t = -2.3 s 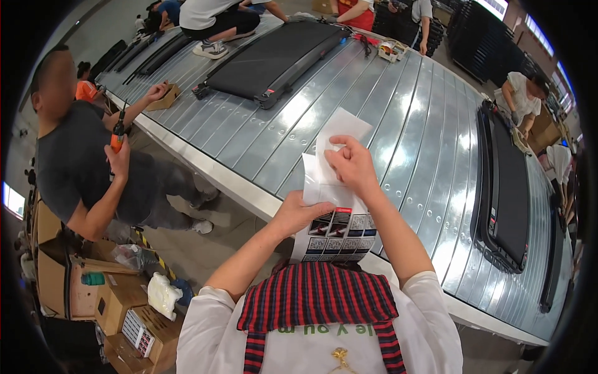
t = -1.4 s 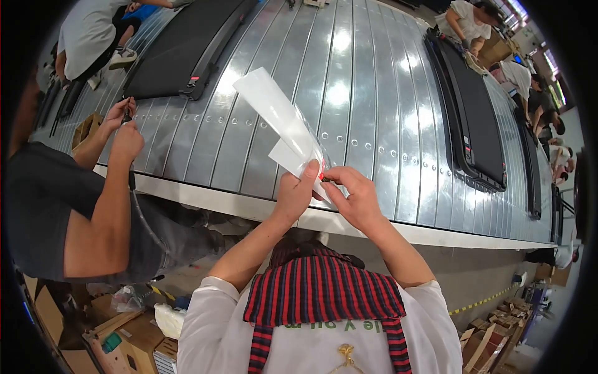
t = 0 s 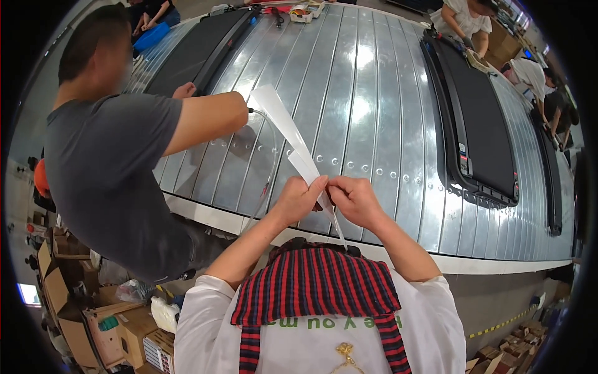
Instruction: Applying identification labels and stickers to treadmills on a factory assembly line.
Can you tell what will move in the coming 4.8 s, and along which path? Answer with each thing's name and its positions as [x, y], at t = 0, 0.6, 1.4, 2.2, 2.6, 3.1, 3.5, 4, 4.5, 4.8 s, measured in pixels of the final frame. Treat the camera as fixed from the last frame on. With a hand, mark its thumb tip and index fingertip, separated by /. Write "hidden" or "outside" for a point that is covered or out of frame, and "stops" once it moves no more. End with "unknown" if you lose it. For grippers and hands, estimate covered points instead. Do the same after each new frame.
white backing sheets of labels: [306, 166] [296, 161] [318, 140] [312, 141] [300, 152] [290, 151] [291, 153] [285, 169] [260, 171] [258, 174]
red and black warning sticker: hidden hidden [317, 160] [323, 151] [328, 144] [332, 112] [330, 110] [318, 114] [289, 119] [290, 116]
left hand: [325, 180]/[325, 191] [313, 174]/[314, 188] [306, 157]/[311, 159] [308, 162]/[308, 158] [292, 159]/[294, 158] [264, 169]/[270, 160] [261, 189]/[268, 181] [258, 198]/[269, 189] [244, 187]/[253, 179] [239, 181]/[249, 178]
right hand: [330, 189]/[329, 188] [320, 186]/[319, 187] [305, 171]/[306, 170] [301, 169]/[299, 162] [336, 156]/[337, 152] [329, 149]/[335, 128] [322, 150]/[335, 127] [305, 164]/[331, 124] [280, 163]/[297, 131] [272, 169]/[300, 127]

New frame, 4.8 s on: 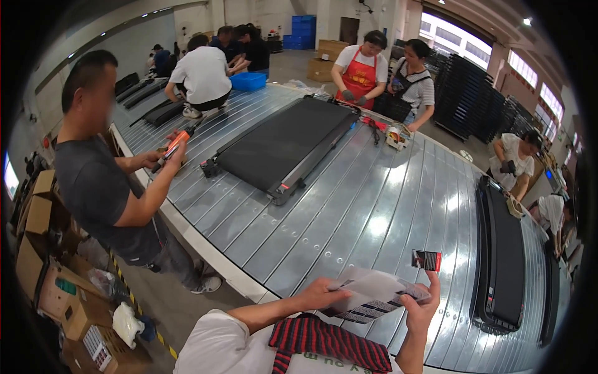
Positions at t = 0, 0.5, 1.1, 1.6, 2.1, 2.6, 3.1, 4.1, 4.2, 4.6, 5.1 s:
white backing sheets of labels: [374, 295] [368, 300] [334, 283] [260, 237] [251, 229] [259, 213] [241, 203] [261, 202] stops
red and black warning sticker: [426, 260] [392, 276] [353, 258] [273, 212] [281, 215] [287, 218] [271, 228] [294, 193] stops
left hand: [348, 294]/[350, 291] [344, 298]/[349, 287] [309, 279]/[314, 274] [244, 234]/[251, 233] [234, 221]/[239, 221] [234, 206]/[238, 206] [225, 190]/[229, 189] [269, 194]/[271, 196] stops
right hand: [401, 298]/[426, 269] [378, 308]/[383, 296] [339, 299]/[350, 276] [251, 249]/[266, 233] [243, 241]/[252, 226] [272, 231]/[285, 223] [274, 231]/[276, 232] [298, 191]/[298, 193] stops

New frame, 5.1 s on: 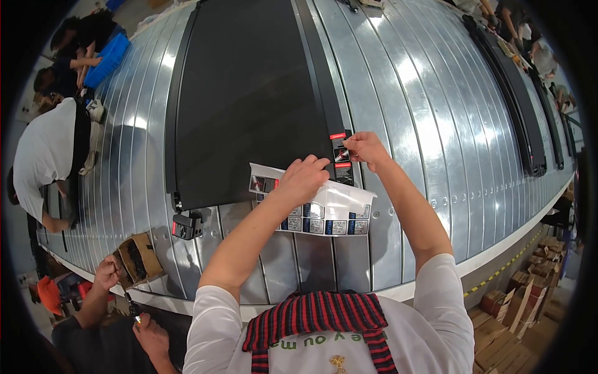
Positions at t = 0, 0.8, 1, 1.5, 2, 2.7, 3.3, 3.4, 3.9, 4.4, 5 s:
white backing sheets of labels: [316, 206] [314, 204] [314, 204] [314, 204] [314, 204] [317, 203] [316, 204] [316, 204] [315, 203] [316, 225] [317, 297]
left hand: [315, 182]/[320, 181] [318, 181]/[321, 182] [320, 181]/[319, 181] [318, 180]/[324, 180] [319, 179]/[324, 179] [319, 179]/[325, 178] [318, 180]/[322, 179] [319, 180]/[322, 179] [318, 178]/[323, 178] [299, 215]/[296, 211] [292, 292]/[298, 275]

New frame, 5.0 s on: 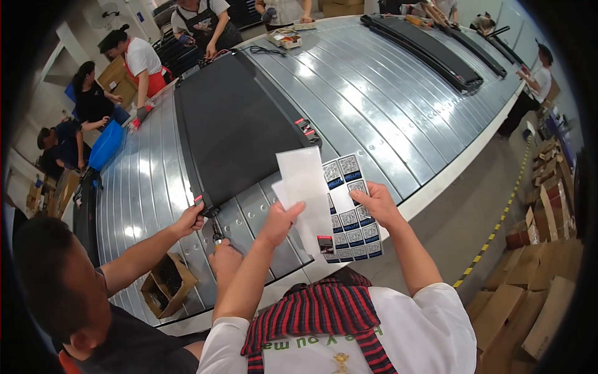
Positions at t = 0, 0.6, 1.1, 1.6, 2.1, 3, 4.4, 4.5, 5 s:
white backing sheets of labels: [325, 206] [329, 202] [327, 191] [279, 169] [274, 181] [297, 214] [329, 315] [329, 313] [381, 258]
blue and white QR code sticker: hidden hidden [342, 151] [266, 199] [262, 218] [297, 157] [314, 297] [315, 295] [364, 241]
left hand: [304, 207]/[306, 200] [319, 200]/[319, 185] [319, 191]/[314, 176] [273, 178]/[275, 175] [277, 207]/[271, 199] [288, 234]/[284, 230] [324, 329]/[320, 321] [325, 328]/[321, 321] [366, 270]/[365, 262]
right hand: [352, 193]/[348, 194] [339, 195]/[334, 181] [348, 151]/[344, 152] [292, 200]/[285, 189] [272, 208]/[265, 204] [326, 200]/[307, 159] [346, 300]/[326, 296] [347, 298]/[327, 294] [395, 248]/[376, 238]

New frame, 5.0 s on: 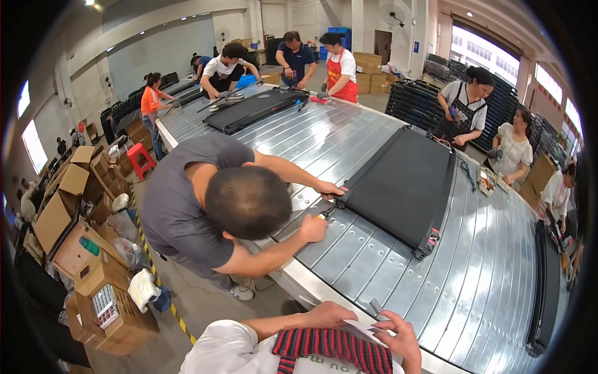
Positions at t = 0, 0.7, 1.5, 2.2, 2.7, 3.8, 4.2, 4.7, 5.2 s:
white backing sheets of labels: [364, 330] [389, 318] [394, 304] [380, 301] [375, 301] [362, 290] [354, 286] [348, 282] [316, 280]
blue and white QR code sticker: [376, 306] [399, 294] [399, 281] [383, 280] [377, 277] [368, 268] [365, 268] [356, 260] [324, 267]
left hand: [348, 324]/[354, 320] [375, 318]/[380, 315] [376, 309]/[381, 305] [366, 305]/[372, 301] [362, 304]/[368, 299] [345, 291]/[356, 284] [339, 289]/[352, 279] [331, 280]/[342, 274] [303, 285]/[318, 276]
right hand: [378, 336]/[382, 313] [405, 318]/[407, 300] [403, 307]/[404, 287] [391, 305]/[389, 283] [384, 305]/[383, 281] [372, 296]/[372, 273] [369, 289]/[369, 270] [357, 284]/[359, 266] [324, 294]/[328, 272]

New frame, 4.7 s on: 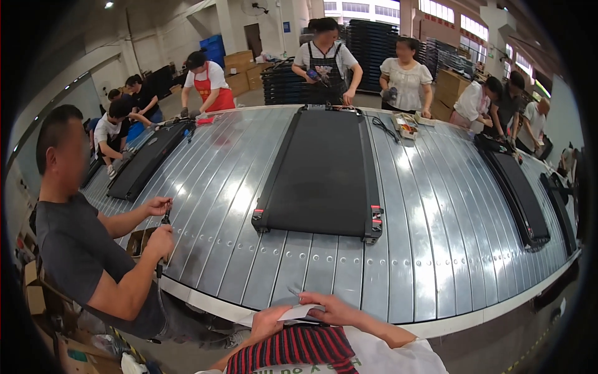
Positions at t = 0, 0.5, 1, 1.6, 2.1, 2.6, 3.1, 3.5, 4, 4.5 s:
white backing sheets of labels: [299, 314] [266, 327] [242, 337] [249, 329] [273, 309] [244, 281] [237, 257] [243, 250] [247, 236] [244, 236]
blue and white QR code sticker: [294, 291] [266, 312] [264, 311] [262, 311] [289, 279] [273, 255] [287, 244] [278, 215] [267, 207] [268, 211]
left hand: [283, 318]/[289, 308] [258, 334]/[267, 322] [243, 347]/[248, 338] [248, 339]/[256, 329] [260, 308]/[267, 300] [233, 282]/[238, 275] [222, 258]/[228, 250] [231, 248]/[239, 243] [248, 228]/[254, 227] [247, 227]/[249, 227]
right hand: [308, 314]/[301, 296] [281, 337]/[273, 316] [260, 351]/[253, 328] [277, 342]/[271, 316] [294, 309]/[295, 286] [270, 286]/[276, 264] [285, 260]/[290, 254] [282, 219]/[284, 221] [271, 207]/[273, 210] [272, 210]/[274, 212]

